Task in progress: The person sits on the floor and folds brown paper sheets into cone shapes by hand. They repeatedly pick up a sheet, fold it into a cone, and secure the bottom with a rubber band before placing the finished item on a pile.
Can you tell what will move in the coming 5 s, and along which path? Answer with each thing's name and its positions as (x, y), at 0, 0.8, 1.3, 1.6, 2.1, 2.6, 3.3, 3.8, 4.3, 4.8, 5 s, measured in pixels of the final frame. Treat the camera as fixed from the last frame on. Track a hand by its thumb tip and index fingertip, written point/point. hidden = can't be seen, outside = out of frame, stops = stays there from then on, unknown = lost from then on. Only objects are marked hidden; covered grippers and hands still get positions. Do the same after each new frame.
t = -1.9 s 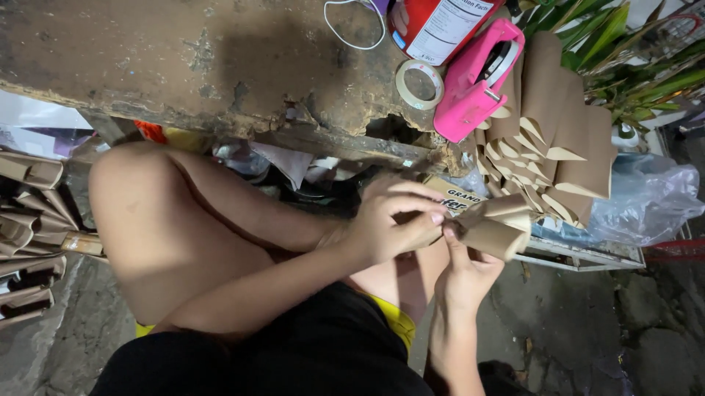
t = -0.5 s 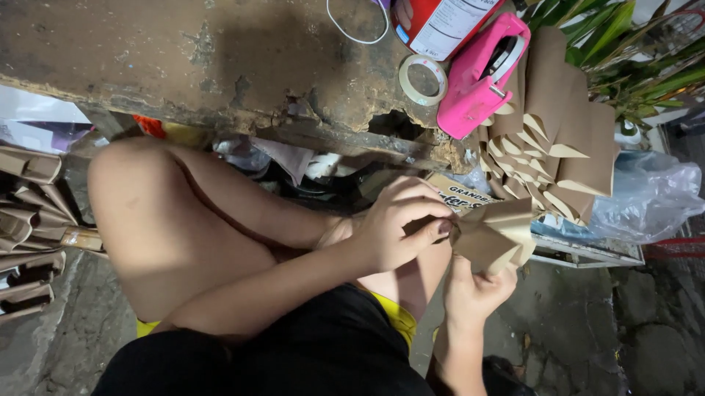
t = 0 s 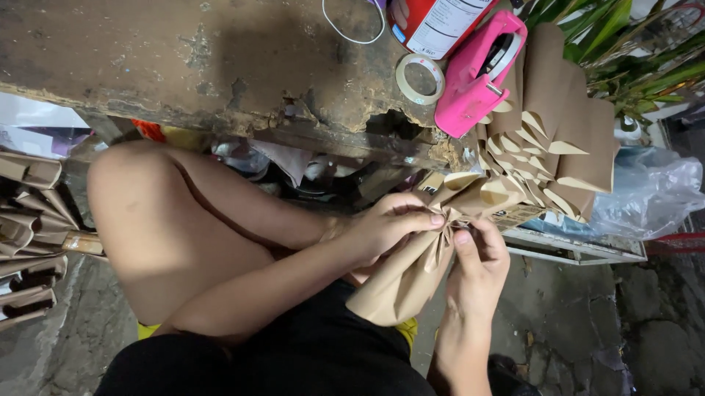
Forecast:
pleated brown paper cone: (432, 236) (418, 238) (447, 201) (418, 237) (408, 237) (400, 228) (381, 220) (367, 215) (365, 227) (354, 231) (356, 234)
left hand: (442, 217)/(436, 217) (431, 217)/(432, 217) (433, 217)/(435, 204) (429, 214)/(430, 218) (432, 211)/(429, 207) (426, 202)/(426, 210) (409, 195)/(402, 194) (389, 179)/(388, 184) (391, 199)/(391, 205) (387, 206)/(386, 212) (390, 213)/(391, 218)
right hand: (458, 233)/(465, 224) (435, 223)/(435, 224) (429, 225)/(432, 205) (431, 230)/(444, 219) (431, 226)/(434, 220) (456, 229)/(466, 195) (447, 202)/(433, 183) (445, 209)/(457, 185) (434, 199)/(425, 181) (423, 216)/(411, 202) (431, 200)/(421, 200)

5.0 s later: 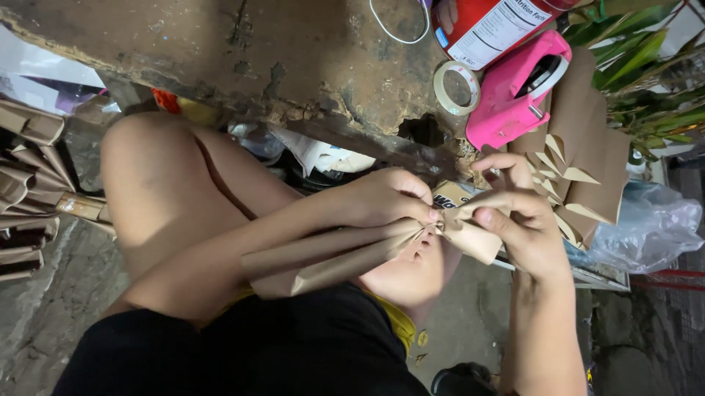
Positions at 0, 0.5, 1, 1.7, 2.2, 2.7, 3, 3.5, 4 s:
pleated brown paper cone: (391, 236) (383, 218) (388, 207) (393, 215) (419, 195) (402, 222) (393, 225) (383, 166) (374, 160)
left hand: (429, 220)/(427, 224) (435, 190)/(432, 199) (438, 181)/(434, 192) (441, 191)/(433, 201) (435, 162)/(443, 169) (440, 203)/(411, 206) (430, 190)/(424, 186) (360, 108)/(377, 111) (345, 111)/(348, 117)
right hand: (477, 212)/(464, 211) (573, 192)/(533, 147) (491, 201)/(512, 190) (460, 220)/(460, 201) (518, 193)/(558, 166) (414, 224)/(410, 212) (407, 220)/(403, 214) (487, 222)/(464, 227) (405, 236)/(422, 233)

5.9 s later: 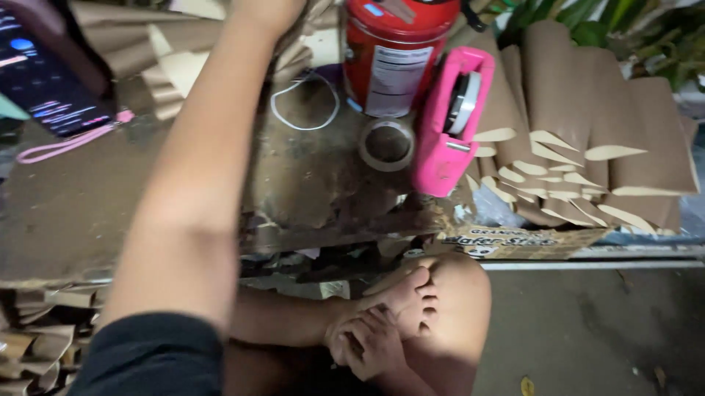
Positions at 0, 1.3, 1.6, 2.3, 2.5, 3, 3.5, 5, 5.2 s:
folded brown paper sheet: (553, 82) (666, 59) (534, 129) (266, 193) (284, 174) (277, 197) (269, 185) (248, 200) (249, 206)
right hand: (342, 340)/(342, 333) outside outside (410, 187)/(372, 173) (393, 176)/(389, 158) (374, 174)/(369, 165) (387, 154)/(386, 150) (277, 207)/(252, 152) (273, 211)/(261, 178)

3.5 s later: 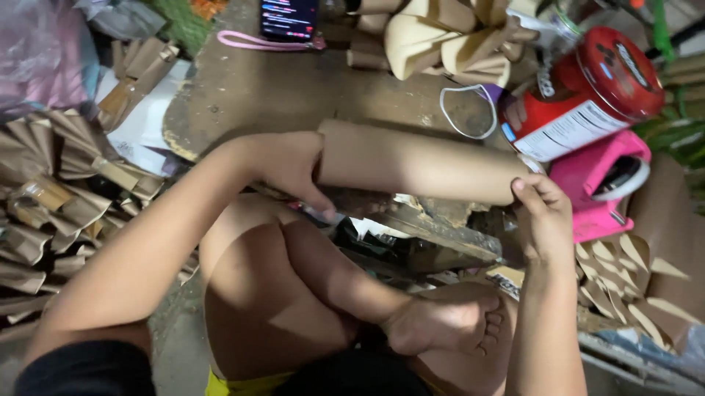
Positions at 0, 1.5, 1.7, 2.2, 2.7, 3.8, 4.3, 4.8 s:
folded brown paper sheet: (421, 165) (408, 171) (404, 176) (397, 173) (396, 167) (398, 167) (393, 164) (403, 172)
left hand: (328, 222)/(317, 193) (335, 104)/(359, 147) (335, 106)/(362, 138) (321, 86)/(342, 131) (352, 159)/(343, 135) (347, 152)/(349, 147) (346, 154)/(353, 149) (339, 159)/(346, 152)
right hand: (519, 186)/(517, 182) (423, 188)/(421, 130) (416, 190)/(414, 155) (405, 183)/(409, 174) (401, 179)/(407, 172) (413, 174)/(412, 164) (404, 175)/(404, 161) (382, 182)/(380, 147)

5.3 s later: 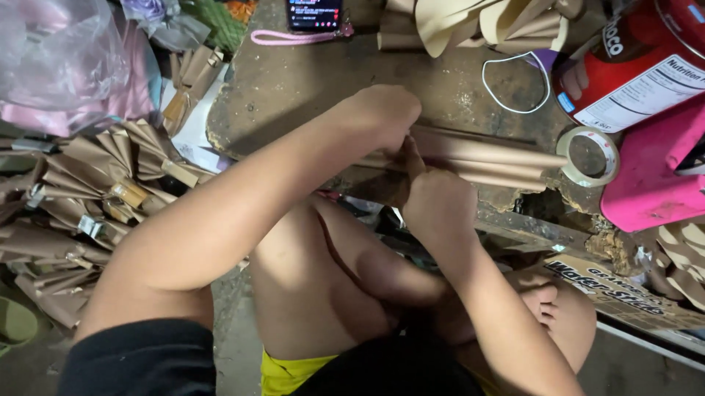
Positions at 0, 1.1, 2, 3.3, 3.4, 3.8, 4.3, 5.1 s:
folded brown paper sheet: (457, 156) (465, 161) (469, 163) (449, 158) (451, 156) (457, 155) (476, 148) (495, 151)
left hand: (397, 140)/(390, 138) (388, 160)/(396, 142) (407, 130)/(409, 128) (351, 154)/(352, 136) (351, 150)/(350, 127) (360, 142)/(359, 133) (390, 131)/(389, 129) (393, 158)/(387, 142)
right hand: (411, 184)/(414, 142) (407, 183)/(408, 156) (415, 183)/(401, 157) (406, 164)/(410, 153) (405, 170)/(411, 155) (423, 184)/(431, 173) (417, 167)/(419, 155) (417, 180)/(411, 152)

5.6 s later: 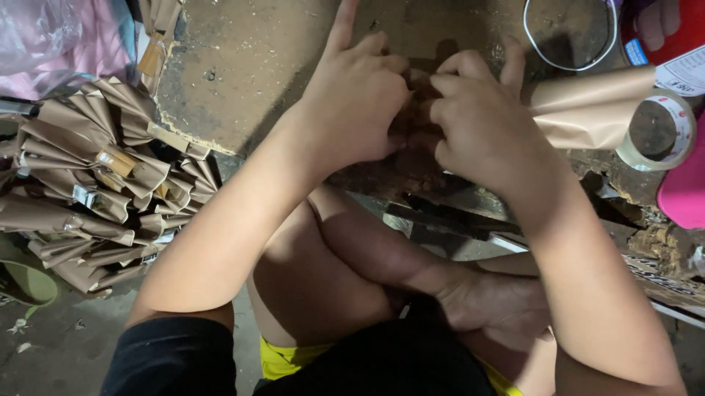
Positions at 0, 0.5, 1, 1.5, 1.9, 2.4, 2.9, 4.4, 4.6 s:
folded brown paper sheet: (534, 113) (529, 107) (524, 98) (512, 85) (564, 316) outside outside outside outside
left hand: (397, 120)/(388, 103) (396, 118)/(387, 101) (395, 114)/(384, 101) (357, 124)/(340, 79) (494, 358)/(488, 321) outside outside (629, 353)/(670, 314) (616, 320)/(642, 303)
right hand: (442, 140)/(440, 133) (430, 131)/(424, 114) (443, 118)/(433, 116) (427, 96)/(430, 93) (530, 344)/(582, 387) outside/(631, 374) (700, 357)/(687, 337) (660, 297)/(674, 292) (653, 299)/(667, 293)

